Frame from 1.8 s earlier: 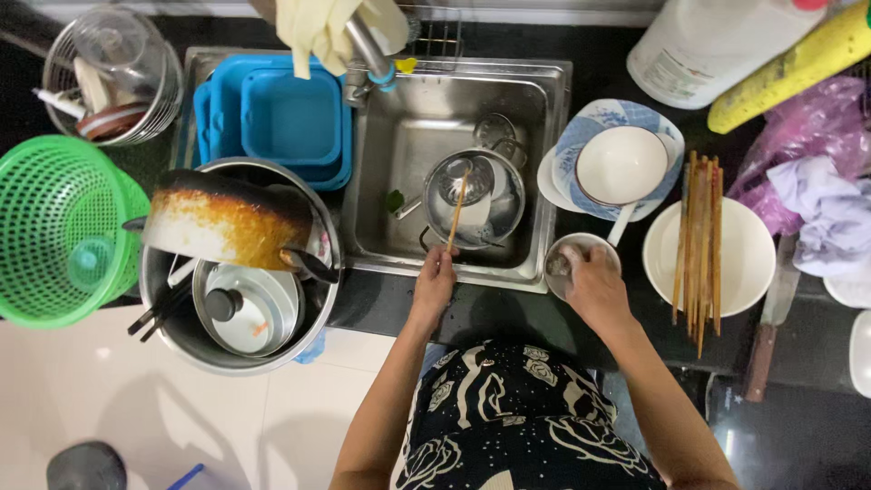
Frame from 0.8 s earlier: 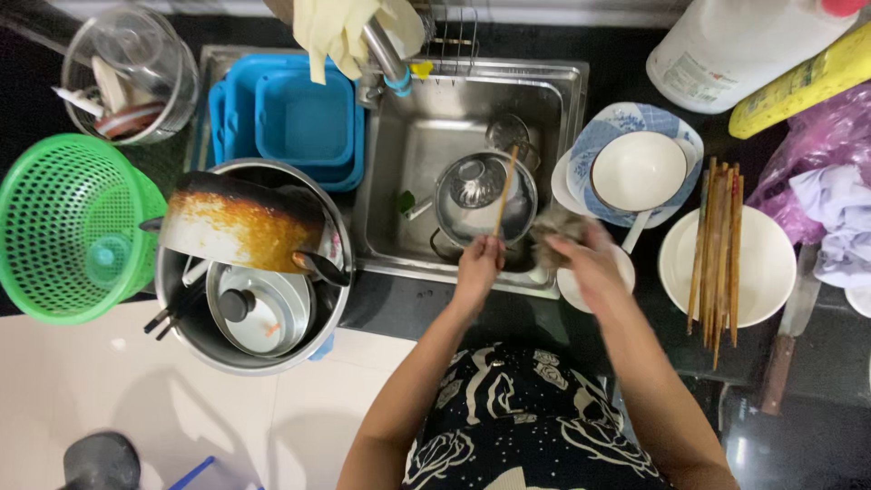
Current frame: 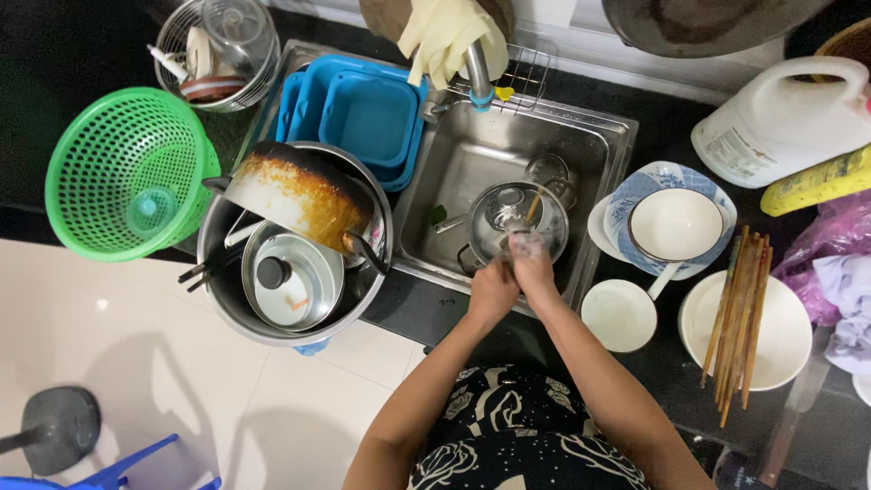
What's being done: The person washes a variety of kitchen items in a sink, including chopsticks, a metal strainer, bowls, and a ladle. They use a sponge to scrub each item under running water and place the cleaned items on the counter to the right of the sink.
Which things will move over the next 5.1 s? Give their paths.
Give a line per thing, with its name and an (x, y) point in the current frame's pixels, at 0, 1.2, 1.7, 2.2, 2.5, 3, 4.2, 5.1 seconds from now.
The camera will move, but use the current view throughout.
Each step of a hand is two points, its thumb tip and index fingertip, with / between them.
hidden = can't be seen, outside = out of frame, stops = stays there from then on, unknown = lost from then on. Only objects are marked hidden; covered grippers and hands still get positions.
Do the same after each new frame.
single wooden chopstick: (527, 225) (519, 224) (530, 215) (500, 244) (509, 240) hidden hidden hidden
gray scrubbing sponge: (524, 245) (518, 244) (526, 249) (533, 263) (534, 253) (684, 293) (690, 281) (593, 279)
left hand: (507, 266)/(505, 272) (504, 274)/(503, 283) (524, 276)/(521, 267) (491, 228)/(497, 223) (496, 225)/(498, 219) (562, 242)/(557, 229) (496, 252)/(494, 226) (513, 222)/(536, 193)
right hand: (520, 232)/(514, 234) (517, 224)/(516, 225) (537, 226)/(529, 226) (515, 268)/(518, 270) (520, 262)/(527, 266) (674, 291)/(676, 280) (666, 271)/(674, 269) (580, 276)/(580, 271)

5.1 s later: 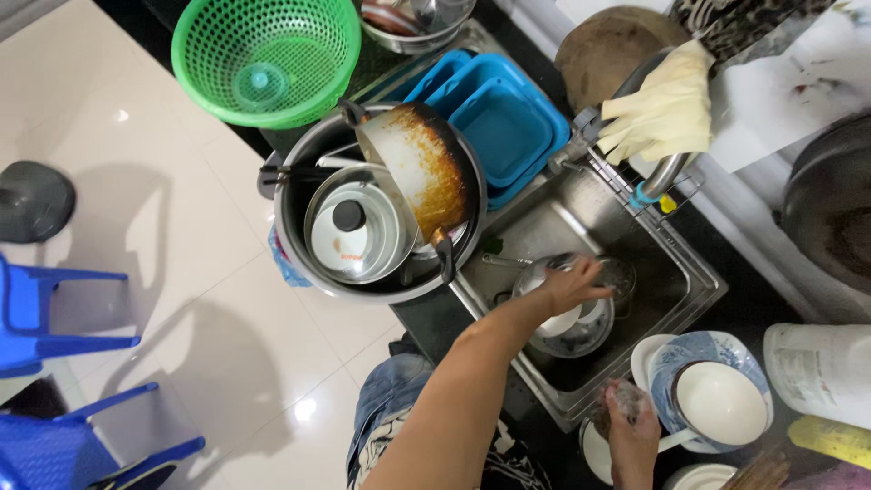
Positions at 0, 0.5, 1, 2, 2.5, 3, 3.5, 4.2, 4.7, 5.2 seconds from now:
gray scrubbing sponge: (622, 402) (580, 320) (580, 315) (567, 323) (585, 325) (578, 332) (589, 341) (585, 339) stops
small steel bowl: (572, 276) (576, 311) (569, 310) (555, 334) (573, 327) (572, 313) (560, 344) (548, 315) (554, 328) (558, 310)
left hand: (573, 297)/(613, 288) (570, 312)/(584, 288) (568, 310)/(576, 289) (556, 322)/(578, 296) (561, 313)/(593, 290) (562, 308)/(563, 293) (559, 348)/(569, 338) (568, 317)/(575, 319) (559, 325)/(564, 300) (561, 311)/(564, 305)
right hand: (612, 390)/(613, 385) (577, 332)/(589, 318) (562, 317)/(565, 316) (575, 324)/(586, 307) (578, 313)/(589, 307) (574, 320)/(591, 312) (611, 311)/(576, 300) (600, 321)/(607, 303) (583, 318)/(594, 300) (615, 323)/(582, 304)

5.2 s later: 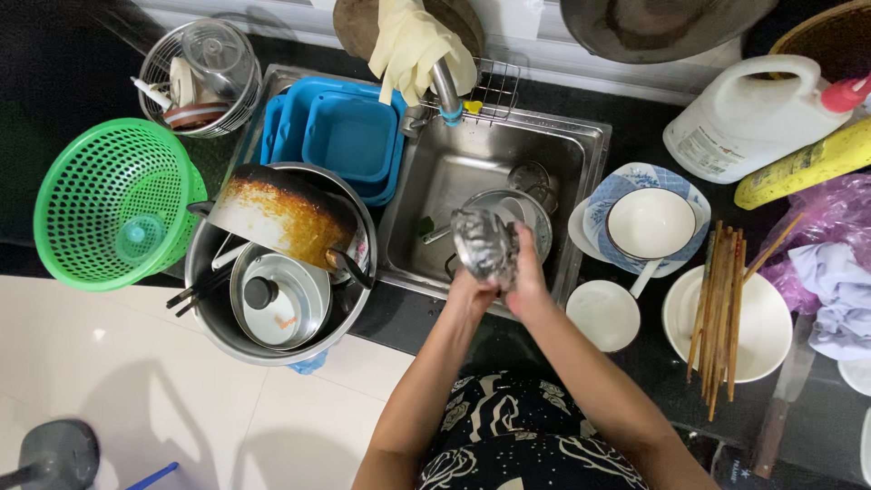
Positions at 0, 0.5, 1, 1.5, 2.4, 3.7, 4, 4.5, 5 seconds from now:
gray scrubbing sponge: (509, 248) (527, 241) (517, 251) (501, 249) (608, 247) (591, 247) (642, 212) (532, 234) (498, 256)
small steel bowl: (483, 246) (508, 266) (491, 235) (496, 255) (620, 217) (645, 226) stops
large white bowl: hidden hidden hidden hidden (499, 233) (491, 218) (484, 213) (510, 243) (494, 248)
left hand: (490, 244)/(492, 237) (484, 257)/(482, 225) (465, 229)/(456, 217) (479, 238)/(483, 227) (485, 226)/(489, 222) (479, 236)/(503, 205) (471, 239)/(473, 194) (476, 235)/(479, 222) (459, 239)/(469, 226)
right hand: (519, 223)/(493, 228) (509, 250)/(506, 236) (497, 244)/(507, 224) (492, 269)/(497, 239) (583, 255)/(592, 231) (571, 246)/(579, 240) (613, 204)/(630, 201) (528, 240)/(533, 231) (499, 267)/(490, 255)

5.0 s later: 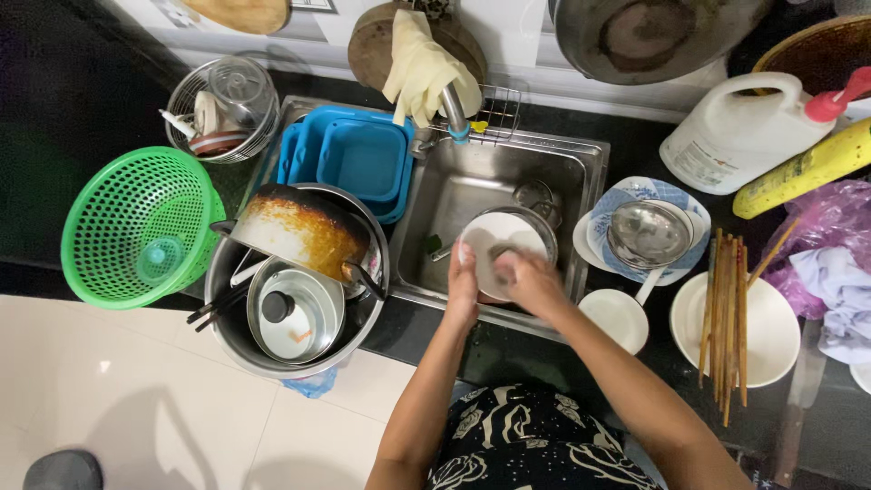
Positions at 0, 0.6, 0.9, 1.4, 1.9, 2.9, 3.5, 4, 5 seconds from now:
gray scrubbing sponge: (505, 263) (489, 237) (510, 239) (505, 242) (478, 249) (534, 234) (523, 267) (523, 256) (513, 245)
large white bowl: (501, 255) (521, 276) (503, 269) (492, 244) (502, 279) (509, 254) (489, 243) (490, 265) (464, 257)
left hand: (467, 247)/(476, 235) (469, 254)/(476, 247) (482, 269)/(476, 248) (464, 256)/(459, 222) (473, 259)/(475, 242) (512, 278)/(518, 266) (492, 244)/(474, 235) (504, 262)/(500, 248) (476, 255)/(490, 258)
right hand: (506, 273)/(497, 261) (495, 259)/(489, 222) (511, 242)/(513, 219) (503, 242)/(504, 236) (498, 232)/(492, 226) (528, 212)/(526, 210) (528, 252)/(504, 248) (525, 247)/(503, 246) (502, 258)/(512, 217)

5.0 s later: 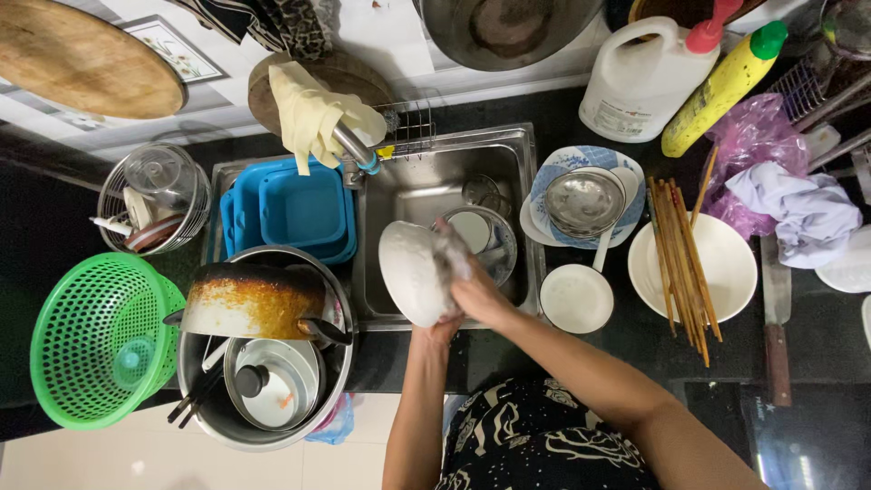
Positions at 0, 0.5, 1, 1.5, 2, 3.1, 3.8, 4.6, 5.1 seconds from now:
gray scrubbing sponge: (450, 253) (437, 244) (476, 265) (464, 239) (459, 246) (484, 269) (523, 277) (572, 286) (572, 286)
large white bowl: (416, 274) (454, 284) (432, 263) (446, 269) (429, 245) (425, 241) (556, 284) (686, 259) (701, 267)
bundle of wooden chopsticks: (682, 264) (682, 264) (682, 264) (682, 264) (682, 264) (682, 264) (678, 257) (755, 236) (707, 257)
left hand: (428, 268)/(441, 267) (454, 275)/(442, 250) (426, 261)/(419, 257) (418, 267)/(415, 256) (392, 251)/(387, 238) (408, 257)/(390, 247) (527, 263)/(512, 249) (649, 249)/(640, 220) (683, 260)/(660, 222)
right hand: (445, 269)/(440, 227) (427, 242)/(425, 211) (471, 255)/(450, 255) (448, 245)/(431, 221) (456, 247)/(456, 238) (487, 277)/(492, 255) (662, 254)/(724, 224) (730, 226)/(743, 223) (683, 242)/(688, 237)

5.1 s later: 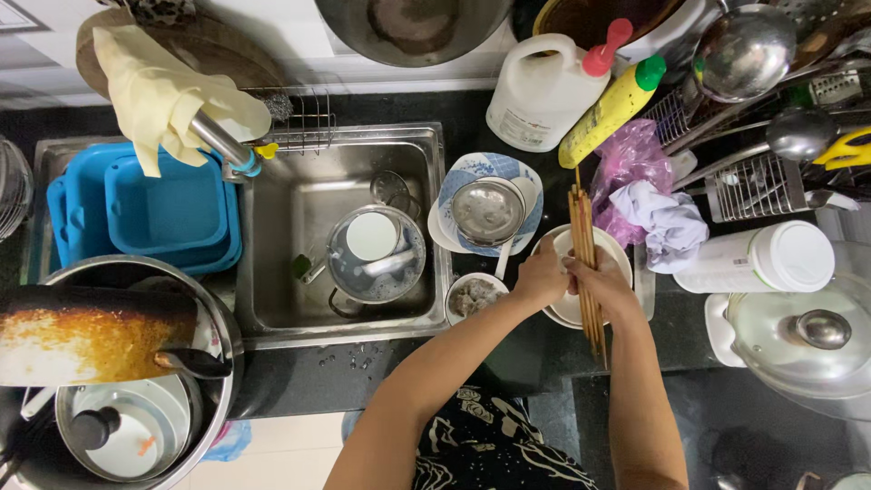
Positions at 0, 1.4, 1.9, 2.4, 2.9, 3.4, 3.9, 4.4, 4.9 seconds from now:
gray scrubbing sponge: (472, 298) (472, 298) (472, 299) (471, 300) (471, 301) (369, 308) (344, 289) (337, 276) (354, 267)
small white bowl: (372, 235) (351, 240) (337, 248) (338, 290) (337, 287) (355, 304) (326, 302) (314, 300) (301, 293)
left hand: (566, 275)/(547, 237) (320, 316)/(319, 304) (317, 303)/(315, 293) (328, 307)/(312, 268) (326, 290)/(316, 266) (324, 285)/(345, 280) (293, 283)/(313, 277) (280, 285)/(316, 278) (298, 298)/(292, 271)
right hand: (566, 258)/(571, 252) (337, 267)/(348, 259) (334, 231)/(338, 238) (411, 310)/(411, 297) (454, 322)/(449, 304) (344, 324)/(344, 308) (325, 307)/(325, 301) (323, 303)/(313, 275) (341, 291)/(347, 271)

